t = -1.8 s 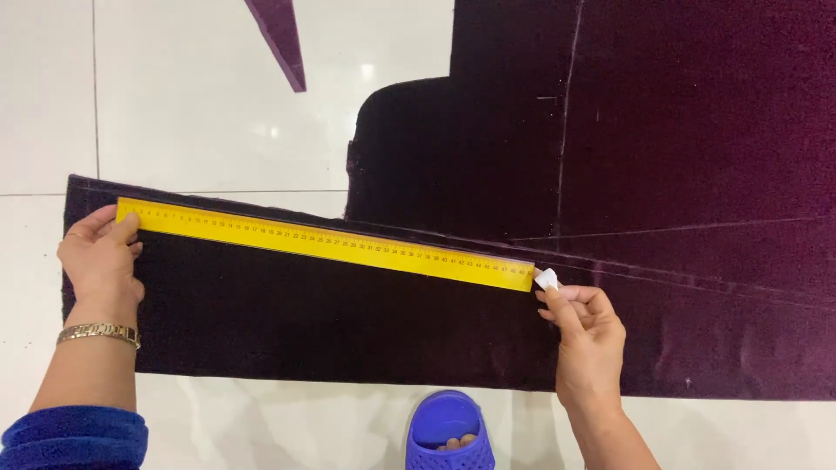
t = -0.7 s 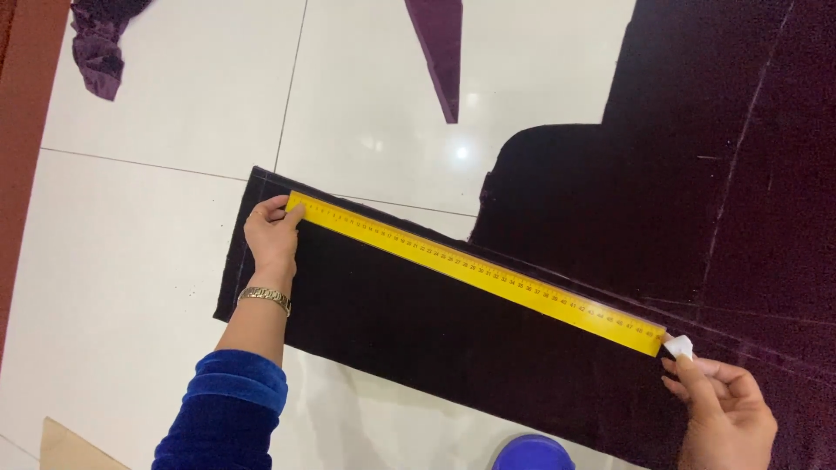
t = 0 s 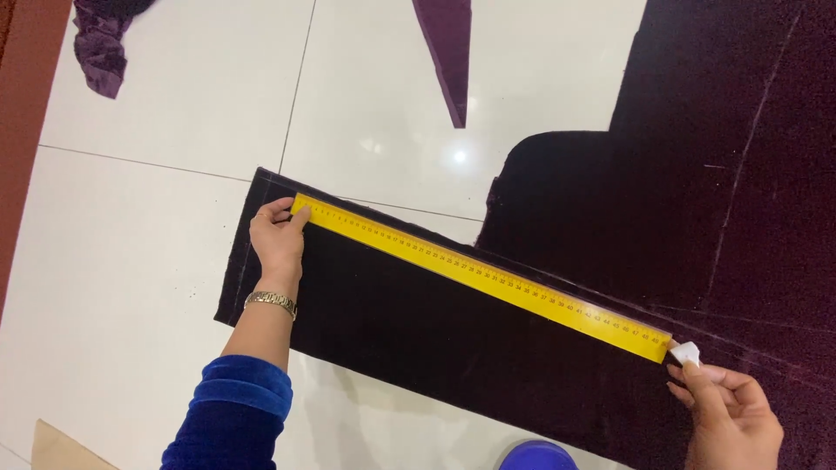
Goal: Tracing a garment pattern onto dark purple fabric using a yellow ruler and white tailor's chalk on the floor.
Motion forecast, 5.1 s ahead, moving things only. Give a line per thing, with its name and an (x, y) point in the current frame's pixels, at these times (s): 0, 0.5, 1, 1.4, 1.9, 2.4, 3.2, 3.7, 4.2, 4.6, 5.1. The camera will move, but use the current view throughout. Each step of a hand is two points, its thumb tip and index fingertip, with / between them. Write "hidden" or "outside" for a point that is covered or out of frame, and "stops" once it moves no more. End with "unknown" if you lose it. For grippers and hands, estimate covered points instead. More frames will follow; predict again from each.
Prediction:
yellow ruler: (470, 273) (475, 275) (481, 279) (481, 279) (481, 279) (452, 260) (461, 267) (458, 264) (461, 261) stops
white tailor's chalk: (686, 352) (714, 360) outside outside (605, 191) (332, 174) (302, 174) (297, 175) (315, 180) (307, 183) (314, 189)
left hand: (307, 208)/(295, 202) (307, 206)/(298, 202) (297, 259)/(289, 243) (256, 381)/(227, 351) (330, 263)/(318, 243) (353, 238)/(320, 211) (373, 244)/(340, 223) (374, 244)/(341, 213) (377, 242)/(338, 209) (377, 243)/(335, 213) (394, 247)/(347, 222)
right hand: (693, 362)/(698, 371) (718, 371)/(729, 382) outside outside (603, 197)/(614, 178) (324, 183)/(337, 173) (295, 177)/(310, 175) (291, 178)/(304, 177) (315, 186)/(318, 182) (308, 188)/(312, 184) (318, 192)/(315, 191)

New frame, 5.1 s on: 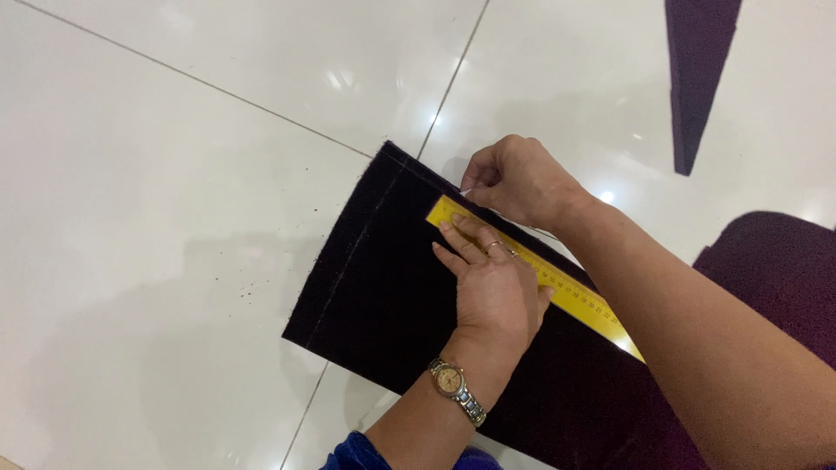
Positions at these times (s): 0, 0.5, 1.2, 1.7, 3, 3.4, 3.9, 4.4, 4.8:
yellow ruler: (588, 309) (596, 311) (600, 313) (605, 313) (578, 309) (579, 306) (570, 305) stops
white tailor's chalk: (466, 192) (531, 227) (588, 263) (610, 273) (670, 313) (706, 330) (732, 345) (754, 361) (740, 351)
left hand: (545, 288)/(484, 239) (549, 291)/(494, 244) (559, 290)/(491, 239) (563, 288)/(493, 235) (640, 378)/(678, 363) (649, 429)/(675, 368) (675, 453)/(712, 391) (687, 458)/(720, 392) outside/(701, 388)
right hand: (473, 198)/(465, 195) (541, 232)/(530, 233) (595, 263)/(586, 265) (623, 276)/(609, 275) (685, 310)/(679, 324) (714, 329)/(694, 321) (738, 344)/(719, 338) (765, 359)/(747, 354) (747, 348)/(734, 347)

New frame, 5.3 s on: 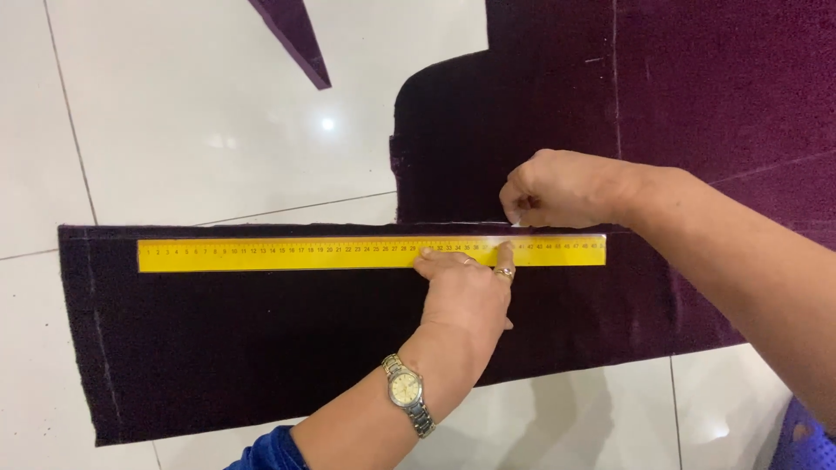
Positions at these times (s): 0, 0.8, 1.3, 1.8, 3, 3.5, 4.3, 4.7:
yellow ruler: (375, 253) (380, 254) (379, 259) (401, 253) (299, 253) (296, 256) stops
white tailor's chalk: (517, 223) (526, 223) (612, 227) (620, 244) (532, 248) (533, 252) (535, 254) (528, 238)
left hand: (501, 328)/(497, 253) (525, 329)/(501, 264) (523, 325)/(541, 244) (171, 258)/(152, 259) (54, 263)/(36, 263) (57, 262)/(36, 264) (67, 258)/(43, 260) (84, 257)/(48, 251)
right hand: (517, 217)/(513, 219) (528, 223)/(525, 226) (625, 219)/(614, 231) (626, 251)/(631, 252) (539, 259)/(542, 256) (541, 265)/(544, 262) (542, 266)/(545, 262) (532, 243)/(540, 248)

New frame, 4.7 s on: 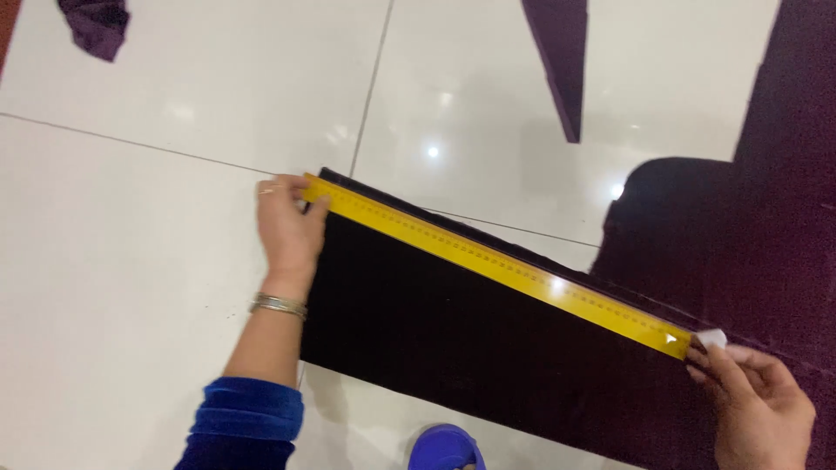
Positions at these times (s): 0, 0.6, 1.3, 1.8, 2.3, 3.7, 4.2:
yellow ruler: (490, 264) (421, 234) (409, 230) (410, 231) (403, 231) (462, 257) (438, 374)
white tailor's chalk: (712, 339) (357, 167) (334, 164) (327, 167) (312, 163) (828, 328) (645, 463)
left hand: (325, 198)/(309, 185) (366, 210)/(330, 188) (364, 210)/(326, 176) (365, 211)/(331, 183) (366, 210)/(322, 187) (405, 252)/(407, 218) (367, 345)/(354, 348)
right hand: (717, 346)/(723, 354) (348, 174)/(362, 170) (322, 168)/(340, 167) (332, 168)/(337, 163) (319, 165)/(315, 162) outside/(816, 322) (661, 467)/(655, 461)

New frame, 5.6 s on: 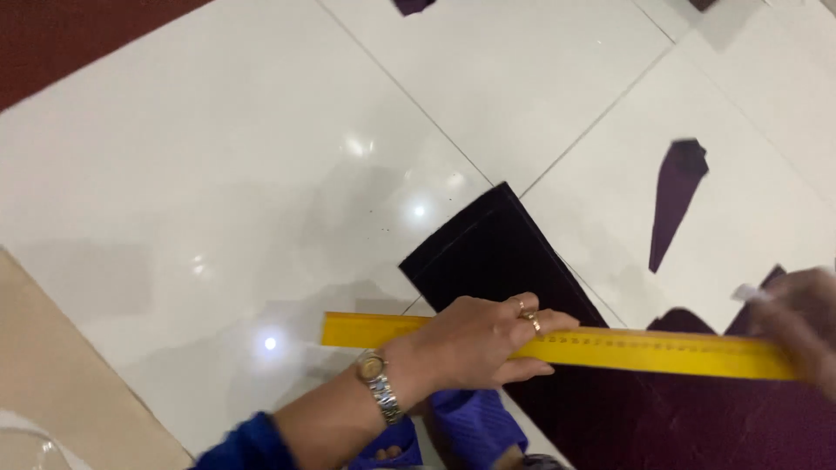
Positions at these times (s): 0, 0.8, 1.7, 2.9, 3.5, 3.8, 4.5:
yellow ruler: (568, 347) (431, 284) (414, 277) (418, 272) (412, 279) stops
white tailor's chalk: (748, 294) (540, 175) (541, 155) (531, 160) (502, 164) (493, 173) (473, 184)
left hand: (552, 371)/(576, 320) (466, 272)/(467, 238) (436, 272)/(437, 240) stops
right hand: (756, 296)/(760, 317) (545, 182)/(547, 177) (544, 155)/(548, 154) (534, 161)/(536, 159) (504, 166)/(507, 166) (494, 174)/(496, 173) (480, 182)/(479, 182)

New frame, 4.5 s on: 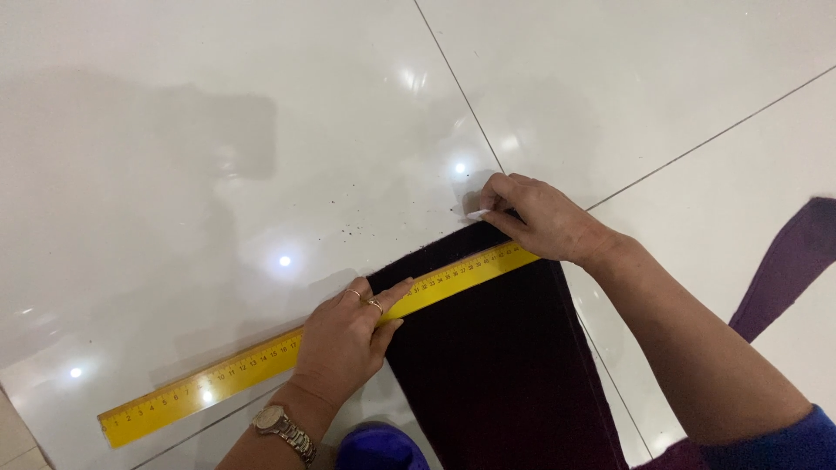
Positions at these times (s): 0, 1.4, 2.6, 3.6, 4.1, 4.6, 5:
white tailor's chalk: (478, 214) (500, 186) (482, 220) (470, 233) (459, 239) (458, 246) (465, 245)
right hand: (488, 215)/(489, 213) (505, 194)/(510, 189) (492, 225)/(497, 220) (478, 232)/(479, 236) (463, 238)/(456, 245) (465, 246)/(457, 253) (475, 242)/(469, 254)

